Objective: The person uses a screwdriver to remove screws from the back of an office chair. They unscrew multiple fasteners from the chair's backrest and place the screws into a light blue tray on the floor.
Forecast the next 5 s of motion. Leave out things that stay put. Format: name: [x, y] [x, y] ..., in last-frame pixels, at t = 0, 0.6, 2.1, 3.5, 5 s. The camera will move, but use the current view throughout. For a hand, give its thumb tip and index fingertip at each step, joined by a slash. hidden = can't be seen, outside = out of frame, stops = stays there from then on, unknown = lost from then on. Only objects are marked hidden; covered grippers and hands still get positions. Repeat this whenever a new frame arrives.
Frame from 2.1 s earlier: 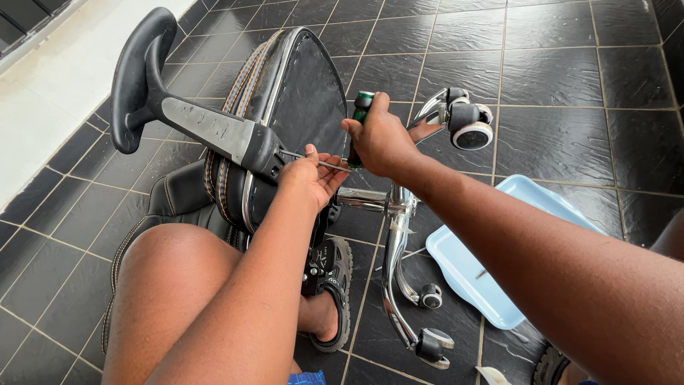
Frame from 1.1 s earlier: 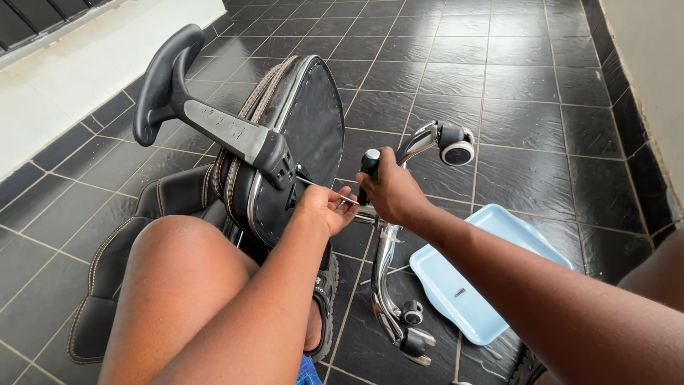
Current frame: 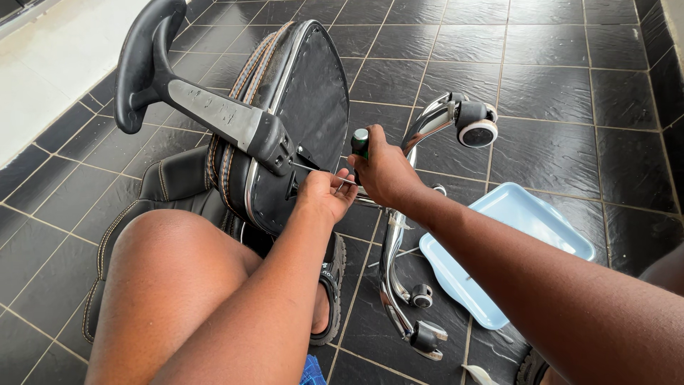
left hand: [339, 180]/[342, 173] [342, 180]/[345, 169] [342, 182]/[323, 168] [336, 179]/[329, 165] [302, 159]/[318, 155]
right hand: [353, 159]/[368, 144] [354, 156]/[365, 139] [353, 154]/[367, 133] [355, 149]/[367, 133] [361, 134]/[364, 110]

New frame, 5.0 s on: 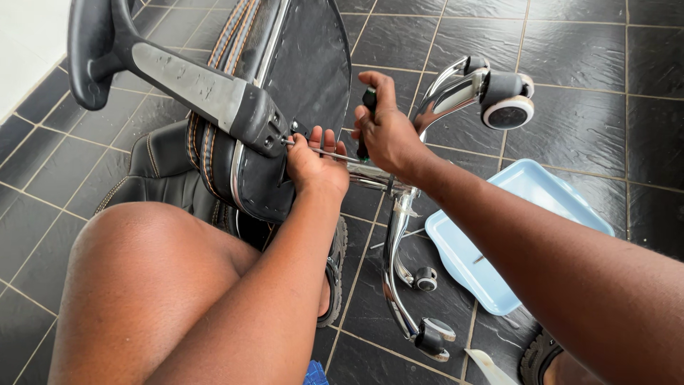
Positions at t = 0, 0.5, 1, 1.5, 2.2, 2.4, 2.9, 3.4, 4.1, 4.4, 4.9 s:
green-and-black screwdriver with L-shaped metal shaft: [363, 139] [365, 137] [362, 156] [359, 167] [358, 170] [359, 173] [357, 178] [351, 186] [345, 195] stops
left hand: [293, 138]/[310, 133] [286, 134]/[309, 137] [288, 127]/[306, 134] [291, 119]/[304, 129] [296, 120]/[304, 129] [296, 119]/[303, 129] [300, 119]/[301, 126] [297, 112]/[294, 124] [292, 109]/[295, 125] [298, 116]/[296, 129] [308, 141]/[289, 134]
right hand: [357, 109]/[360, 81] [364, 105]/[386, 76] [367, 116]/[366, 105] [363, 142]/[358, 155] [373, 159]/[366, 160] [353, 185]/[366, 165] [344, 181]/[365, 182] [338, 175]/[361, 206] [345, 163]/[335, 206] [348, 158]/[338, 205] [346, 159]/[338, 200]

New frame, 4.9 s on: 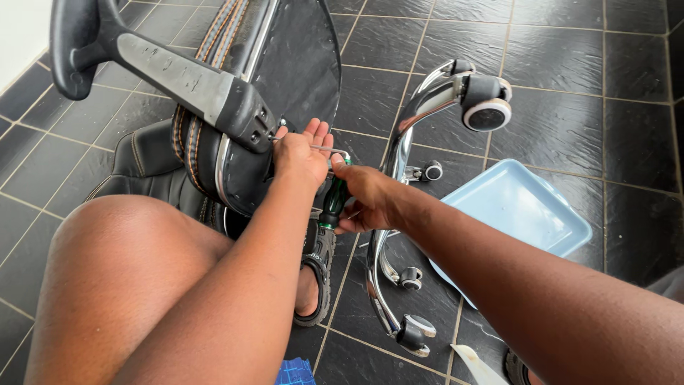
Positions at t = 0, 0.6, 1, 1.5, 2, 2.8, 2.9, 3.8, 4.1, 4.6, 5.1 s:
green-and-black screwdriver with L-shaped metal shaft: [338, 186] [334, 181] [331, 177] [332, 176] [320, 182] [326, 162] [324, 168] [331, 164] [327, 152] [338, 115] [344, 116]
left hand: [300, 135]/[282, 129] [309, 135]/[309, 131] [310, 133]/[310, 132] [312, 131]/[314, 133] [311, 130]/[314, 133] [304, 126]/[315, 119] [298, 131]/[292, 125] [284, 133]/[283, 122] [277, 126]/[298, 118] [281, 131]/[287, 119] [290, 128]/[281, 116]
right hand: [337, 152]/[329, 192] [343, 149]/[329, 187] [342, 144]/[329, 173] [334, 208]/[328, 163] [321, 203]/[329, 173] [322, 176]/[323, 156] [324, 180]/[321, 160] [338, 180]/[326, 151] [329, 165]/[317, 134] [338, 113]/[341, 54] [360, 124]/[353, 71]

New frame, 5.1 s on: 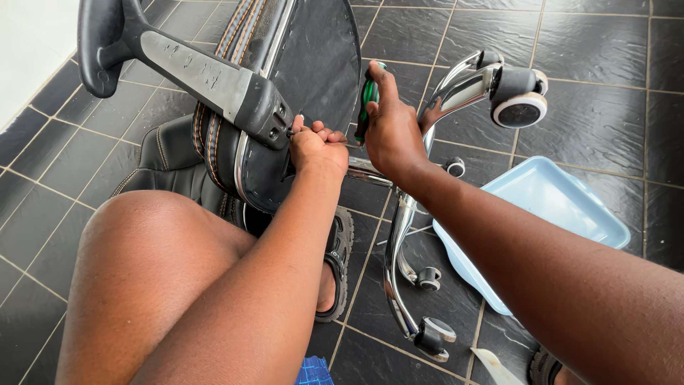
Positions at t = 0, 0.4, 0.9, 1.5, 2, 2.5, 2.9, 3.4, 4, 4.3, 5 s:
green-and-black screwdriver with L-shaped metal shaft: [364, 115] [368, 128] [362, 167] [354, 175] [348, 179] [344, 165] [345, 160] [350, 157] [355, 120] [361, 124] [362, 132]
left hand: [308, 128]/[299, 115] [308, 130]/[307, 116] [310, 129]/[303, 115] [308, 128]/[302, 120] [309, 127]/[302, 124] [281, 132]/[305, 126] [283, 123]/[301, 121] [283, 123]/[298, 123] [283, 125]/[311, 126] [279, 133]/[316, 140] [280, 136]/[313, 143]
right hand: [382, 124]/[376, 69] [368, 141]/[374, 95] [357, 165]/[364, 173] [352, 167]/[350, 185] [353, 154]/[344, 192] [361, 137]/[343, 170] [348, 123]/[334, 161] [330, 176]/[356, 171] [371, 69]/[357, 144] [386, 71]/[358, 141] [388, 87]/[374, 99]

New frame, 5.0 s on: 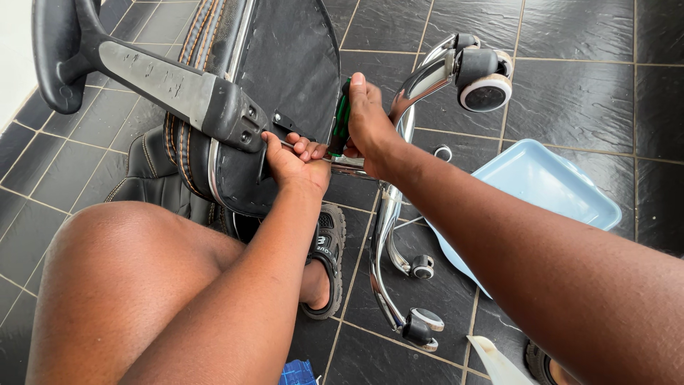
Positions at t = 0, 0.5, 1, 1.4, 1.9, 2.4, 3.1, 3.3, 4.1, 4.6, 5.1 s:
green-and-black screwdriver with L-shaped metal shaft: [340, 126] [345, 131] [341, 162] [334, 179] [328, 178] [329, 176] [327, 179] [328, 175] [311, 160] [300, 177] [306, 158]
left hand: [258, 136]/[292, 141] [258, 134]/[292, 141] [260, 130]/[289, 137] [260, 129]/[288, 136] [259, 125]/[285, 131] [264, 123]/[287, 131] [262, 123]/[287, 130] [264, 123]/[287, 131] [265, 119]/[285, 131] [264, 121]/[284, 134] [274, 121]/[279, 126]
right hand: [361, 79]/[350, 92] [337, 114]/[363, 79] [359, 149]/[348, 169] [341, 213]/[339, 214] [322, 196]/[325, 204] [320, 190]/[318, 194] [315, 200]/[322, 194] [313, 196]/[317, 192] [308, 145]/[305, 177] [272, 205]/[290, 151] [274, 178]/[311, 153]

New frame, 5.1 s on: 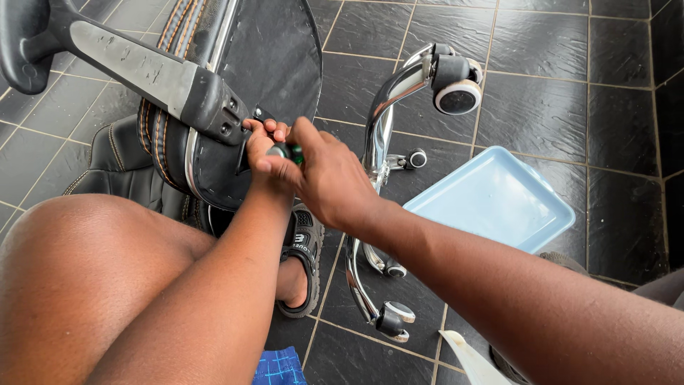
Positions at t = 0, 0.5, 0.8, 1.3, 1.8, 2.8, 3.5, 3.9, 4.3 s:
green-and-black screwdriver with L-shaped metal shaft: [290, 153] [291, 139] [277, 154] [274, 142] [292, 117] [323, 114] [333, 128] [324, 151] [323, 171]
left hand: [258, 117]/[263, 122] [248, 120]/[267, 129] [250, 122]/[270, 135] [256, 129]/[270, 123] [245, 118]/[268, 125] [244, 122]/[274, 139] [248, 118]/[275, 139] stops
right hand: [258, 168]/[296, 147] [266, 148]/[299, 129] [261, 161]/[287, 139] [259, 142]/[295, 136] [275, 118]/[314, 124] [322, 98]/[340, 104] [342, 152]/[333, 137] [328, 130]/[328, 128] [318, 143]/[325, 167]

